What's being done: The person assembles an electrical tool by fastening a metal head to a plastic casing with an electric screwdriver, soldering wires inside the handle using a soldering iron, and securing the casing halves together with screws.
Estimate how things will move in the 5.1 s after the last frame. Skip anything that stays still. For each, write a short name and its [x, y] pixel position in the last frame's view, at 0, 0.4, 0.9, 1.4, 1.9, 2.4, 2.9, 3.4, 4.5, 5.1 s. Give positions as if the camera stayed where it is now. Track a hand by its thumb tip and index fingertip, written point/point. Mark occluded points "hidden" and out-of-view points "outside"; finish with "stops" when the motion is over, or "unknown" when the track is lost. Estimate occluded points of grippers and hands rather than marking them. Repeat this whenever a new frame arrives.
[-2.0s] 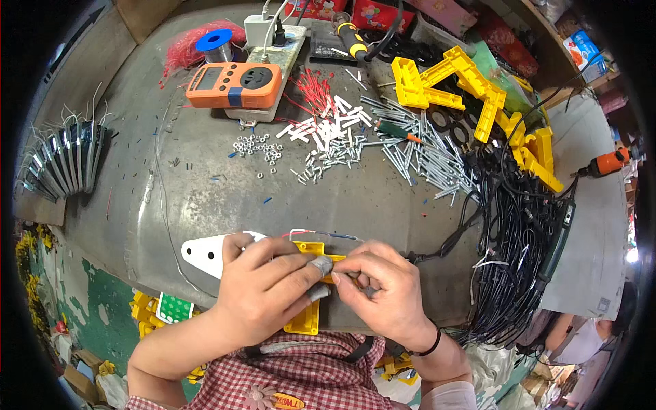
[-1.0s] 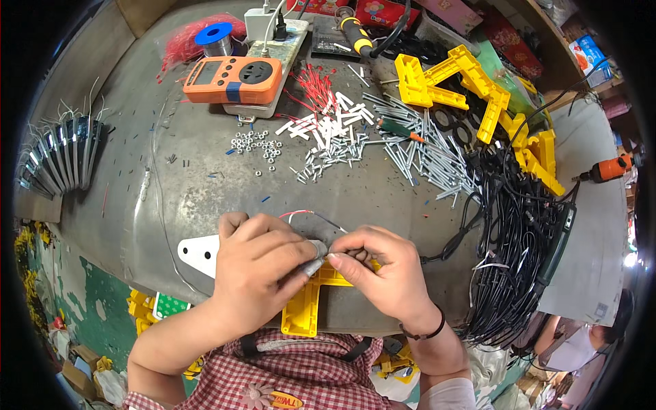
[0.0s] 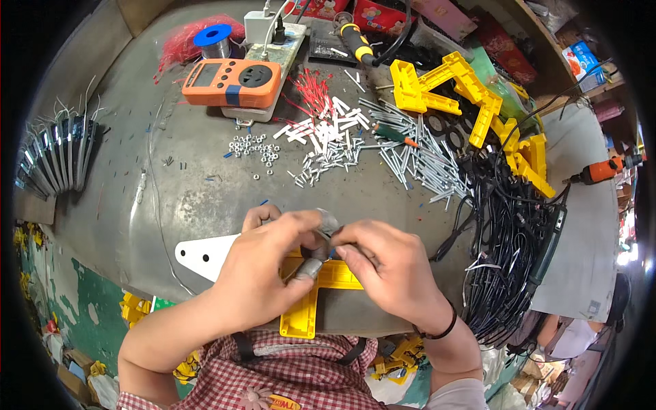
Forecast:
perforated metal tool head: [211, 256] [209, 255] [257, 282] [257, 282] [257, 282] [257, 282] [257, 282] [257, 282] [251, 269] [195, 244]
yellow casing half with wiring: [311, 284] [318, 290] [313, 287] [313, 287] [313, 287] [313, 287] [313, 287] [313, 287] [305, 290] [298, 291]
black and yellow soldering iron: [358, 46] [358, 46] [358, 46] [360, 49] [452, 119] [418, 125] [429, 130] [402, 147] [367, 41] [365, 38]
thin silver solder wire: [160, 225] [160, 225] [158, 224] [141, 190] [159, 162] [150, 163] [150, 165] [149, 163] hidden hidden
black power cord: [443, 249] [446, 244] [439, 249] [422, 267] [422, 267] [422, 267] [422, 267] [422, 267] [422, 267] [444, 251]
left hand: [309, 267]/[321, 225] [311, 265]/[319, 232] [254, 286]/[255, 263] [184, 275]/[182, 254] [273, 251]/[278, 232] [276, 242]/[287, 218] [277, 258]/[282, 234] [283, 279]/[293, 258] [246, 302]/[258, 237] [297, 296]/[302, 242]
right hand: [347, 254]/[342, 239] [323, 255]/[319, 249] [343, 258]/[347, 250] [342, 101]/[379, 59] [484, 79]/[458, 88] [444, 92]/[425, 104] [462, 91]/[440, 104] [423, 96]/[405, 118] [361, 88]/[370, 76] [350, 276]/[349, 271]

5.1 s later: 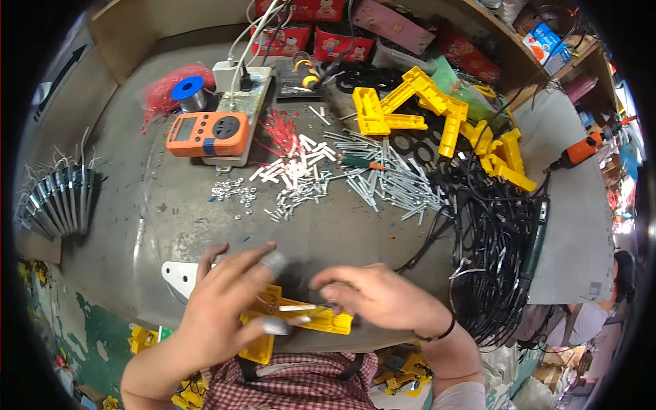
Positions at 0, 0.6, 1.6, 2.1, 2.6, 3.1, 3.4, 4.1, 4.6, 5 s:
perforated metal tool head: [184, 278] [189, 279] [206, 283] [191, 279] [207, 285] [207, 286] [206, 286] [203, 281] stops
yellow casing half with wiring: [282, 313] [281, 315] [278, 305] [285, 308] [281, 308] [271, 297] [263, 292] [297, 290] stops
small green and orange screwdriver: [363, 163] [363, 163] [363, 163] [348, 155] hidden hidden hidden [371, 205] [355, 147] [355, 147]
black power cord: [412, 261] [406, 249] [411, 263] [389, 279] [389, 279] [389, 279] [389, 279] [389, 279] [394, 292] [394, 313]
left hand: [277, 316]/[275, 269] [262, 296]/[271, 277] [264, 326]/[266, 316] [267, 306]/[269, 295] [261, 339]/[274, 317] [268, 343]/[275, 322] [270, 343]/[276, 322] [306, 352]/[291, 313] [304, 343]/[304, 307] [286, 312]/[274, 266]
right hand: [324, 295]/[325, 290] [302, 286]/[300, 275] [288, 293]/[294, 274] [359, 157]/[352, 142] [345, 336]/[338, 339] [309, 309]/[297, 333] [277, 272]/[276, 305] [382, 155]/[342, 216] [394, 300]/[396, 287] [390, 321]/[394, 307]

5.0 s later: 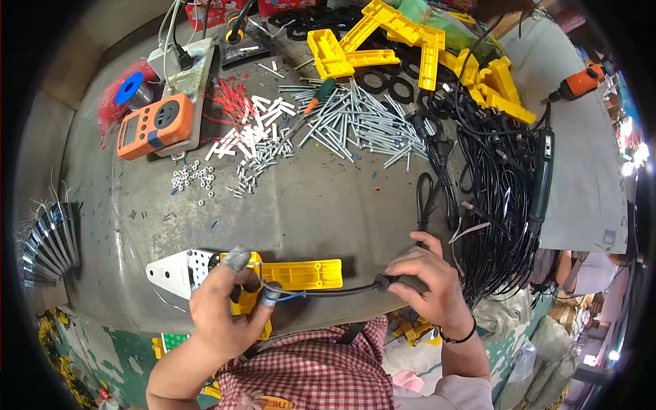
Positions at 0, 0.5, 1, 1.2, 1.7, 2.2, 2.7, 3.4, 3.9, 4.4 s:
yellow casing cover half: [338, 57] [338, 57] [338, 57] [338, 57] [338, 57] [338, 57] [338, 57] [357, 214] [363, 284] [244, 287]
black power cord: [387, 281] [367, 286] [344, 256] [347, 258] [387, 206] stops
left hand: [269, 295]/[239, 253] [241, 268]/[216, 232] [249, 317]/[268, 281] [259, 323]/[272, 283] [256, 312]/[255, 274] [255, 325]/[246, 298] [258, 332]/[250, 302] [277, 342]/[259, 299] [274, 334]/[260, 298] [251, 315]/[215, 257]
right hand: [386, 289]/[388, 273] [367, 292]/[368, 278] [356, 263]/[351, 251] [362, 263]/[354, 252] [278, 289]/[264, 268] [270, 270]/[262, 260] [266, 224]/[254, 217] [339, 212]/[338, 177] [340, 277]/[322, 243] [300, 276]/[277, 240]

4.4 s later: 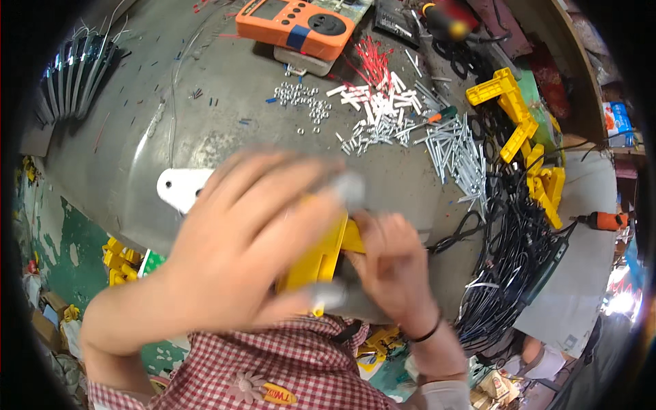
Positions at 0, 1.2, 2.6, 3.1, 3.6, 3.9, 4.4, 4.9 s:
perforated metal tool head: [187, 189] [187, 189] [236, 191] [298, 200] [298, 200] [298, 200] [298, 200] hidden
yellow casing cover half: [323, 246] [362, 248] [344, 246] [348, 246] [347, 251] [325, 274] [371, 254] [376, 246]
long silver bolt: hidden hidden hidden hidden hidden hidden [455, 200] [408, 284]
long silver bolt: hidden hidden hidden hidden hidden hidden [456, 204] [404, 303]
left hand: [334, 283]/[338, 201] [309, 275]/[323, 253] [336, 262]/[329, 152] [330, 152]/[345, 137] [394, 206]/[409, 194] [390, 255]/[414, 239] [392, 249]/[432, 220] [382, 271]/[403, 274]
right hand: [349, 258]/[355, 214] [380, 160]/[376, 153] [362, 234]/[349, 199] [389, 158]/[385, 145] [411, 276]/[420, 266] [402, 283]/[406, 267] [459, 216]/[460, 208] [397, 294]/[390, 280]

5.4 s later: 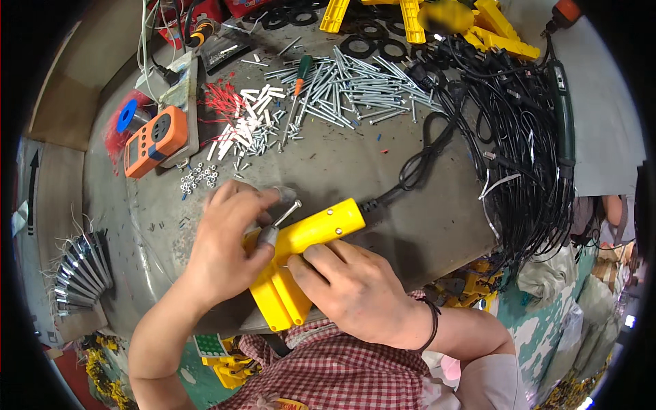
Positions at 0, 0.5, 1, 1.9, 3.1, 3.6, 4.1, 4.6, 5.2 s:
perforated metal tool head: hidden hidden hidden [211, 273] [228, 270] [204, 285] [203, 288] [216, 316] [227, 290]
yellow casing half with wiring: hidden hidden hidden [372, 239] hidden hidden [335, 263] [318, 260] [350, 309]
yellow casing cover half: [287, 256] [297, 275] [297, 250] [296, 254] [302, 234] [296, 242] [297, 255] [286, 250] [320, 295]
dark green electric screwdriver: [564, 115] [564, 115] [564, 106] [413, 186] outside [285, 408] outside [246, 409] [229, 337]
left hand: [264, 238]/[275, 201] [290, 252]/[312, 226] [282, 236]/[296, 218] [338, 258]/[342, 232] [350, 214]/[340, 191] [307, 281]/[291, 207] [293, 277]/[290, 221] [284, 287]/[274, 233] [301, 305]/[327, 278]
right hand: [319, 285]/[309, 265] [318, 283]/[312, 274] [559, 135]/[575, 109] [368, 276]/[387, 161] outside/[291, 357] [308, 409]/[295, 340] [294, 406]/[262, 357] [279, 402]/[258, 337] [288, 337]/[244, 277]

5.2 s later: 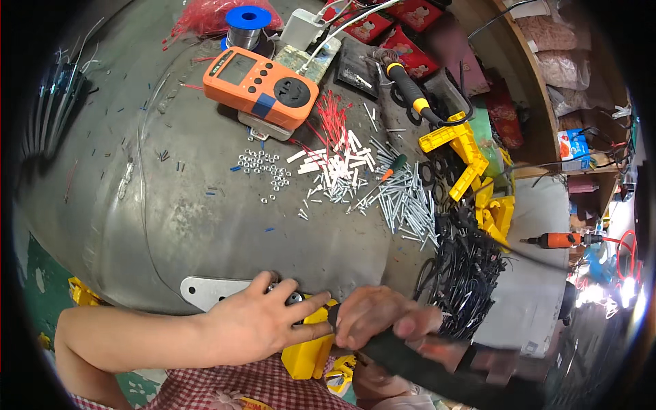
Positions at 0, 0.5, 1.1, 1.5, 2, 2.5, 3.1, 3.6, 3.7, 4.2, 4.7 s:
perforated metal tool head: [217, 291] [213, 293] [260, 313] [265, 314] [239, 306] [258, 313] [234, 301] [233, 302] [240, 301] [261, 304] [262, 303]
yellow casing half with wiring: [324, 354] [319, 352] [316, 343] [318, 344] [317, 341] [314, 343] [315, 343] [316, 343] [319, 343] [313, 339] [314, 338]
yellow casing cover half: [310, 336] [305, 339] [306, 324] [308, 324] [310, 323] [305, 323] [306, 322] [307, 324] [312, 322] [307, 314] [307, 316]
dark green electric screwdriver: [436, 369] [445, 366] [423, 316] [420, 315] [411, 312] [409, 313] [415, 315] [418, 317] [420, 318] [418, 337] [420, 342]
left hand: [287, 337]/[324, 326] [284, 337]/[320, 322] [260, 338]/[286, 278] [276, 342]/[291, 281] [249, 206]/[262, 189] [257, 304]/[251, 294] [261, 305]/[271, 294] [260, 310]/[278, 305] [264, 310]/[285, 304] [272, 330]/[285, 292] [268, 327]/[283, 291]
right hand: [383, 374]/[395, 335] [324, 358]/[370, 295] [465, 312]/[456, 294] [464, 313]/[454, 294] [453, 310]/[444, 290] [454, 311]/[443, 290] [456, 315]/[447, 295] [459, 318]/[452, 296] [462, 318]/[455, 296] [456, 337]/[451, 311] [455, 346]/[453, 322]

